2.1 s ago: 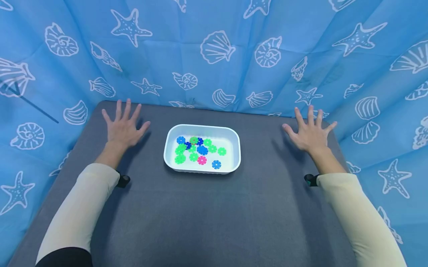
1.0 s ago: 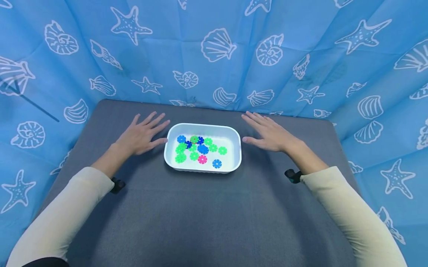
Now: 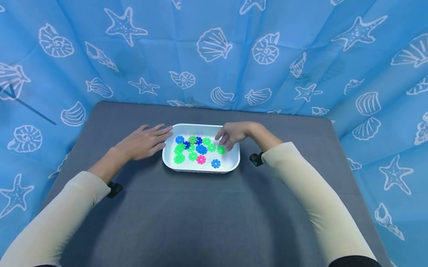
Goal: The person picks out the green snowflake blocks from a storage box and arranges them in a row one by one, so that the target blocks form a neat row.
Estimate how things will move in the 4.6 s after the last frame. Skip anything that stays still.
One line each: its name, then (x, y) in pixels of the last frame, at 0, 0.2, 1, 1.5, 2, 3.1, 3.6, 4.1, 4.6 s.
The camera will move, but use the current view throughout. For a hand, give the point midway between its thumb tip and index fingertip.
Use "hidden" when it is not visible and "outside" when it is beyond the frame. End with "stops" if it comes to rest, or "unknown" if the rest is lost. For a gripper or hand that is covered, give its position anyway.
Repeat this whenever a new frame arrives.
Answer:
green snowflake block: (221, 150) (222, 150) (224, 159) (226, 165) (222, 167) (222, 169) (226, 163) (229, 141) (247, 138)
right hand: (225, 146) (224, 146) (225, 153) (227, 160) (227, 165) (226, 168) (230, 159) (235, 139) (253, 136)

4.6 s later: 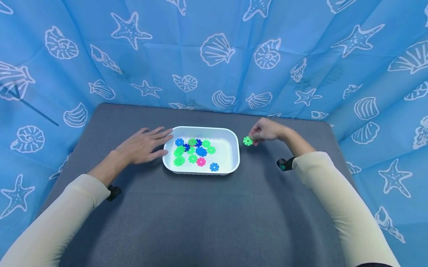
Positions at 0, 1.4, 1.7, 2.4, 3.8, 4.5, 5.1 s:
green snowflake block: (211, 150) (211, 150) (211, 150) (211, 150) (207, 167) stops

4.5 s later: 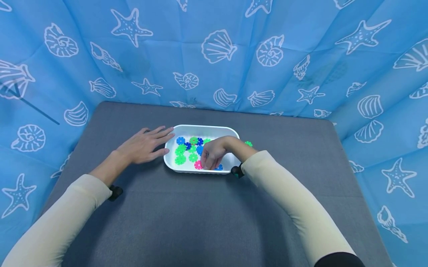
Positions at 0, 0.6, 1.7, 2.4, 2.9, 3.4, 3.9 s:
green snowflake block: (210, 166) (211, 167) (246, 145) (258, 143) (258, 145) stops
right hand: (209, 168) (213, 166) (250, 139) (266, 140) stops

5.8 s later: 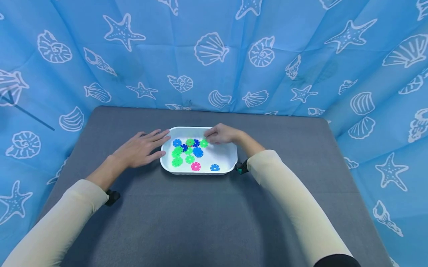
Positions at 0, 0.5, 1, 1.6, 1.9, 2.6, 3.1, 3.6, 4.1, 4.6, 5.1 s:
green snowflake block: (204, 143) (203, 147) (207, 158) (206, 167) (206, 169) hidden hidden (212, 167) (224, 154) (245, 143) (261, 143)
right hand: (210, 138) (207, 141) (207, 150) (207, 158) (208, 164) (209, 169) (212, 169) (213, 163) (226, 148) (251, 139) (268, 140)

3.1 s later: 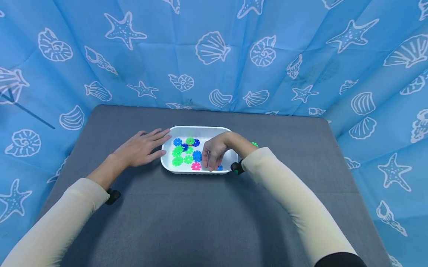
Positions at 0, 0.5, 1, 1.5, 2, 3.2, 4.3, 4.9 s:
green snowflake block: hidden (212, 166) (225, 154) (246, 143) (262, 143) (263, 147) stops
right hand: (212, 169) (214, 162) (227, 147) (252, 139) (269, 140) (270, 143) (234, 127) (201, 135)

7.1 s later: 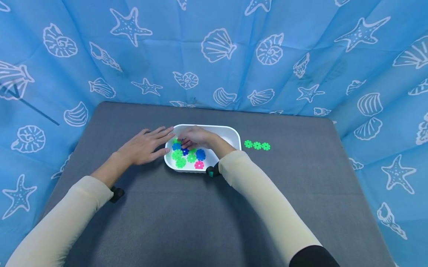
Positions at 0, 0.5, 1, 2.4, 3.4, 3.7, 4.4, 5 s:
green snowflake block: (175, 142) (178, 141) (188, 138) (240, 137) (275, 147) stops
right hand: (182, 139) (184, 138) (194, 137) (248, 136) (283, 147) (283, 147) (282, 143) (249, 126)

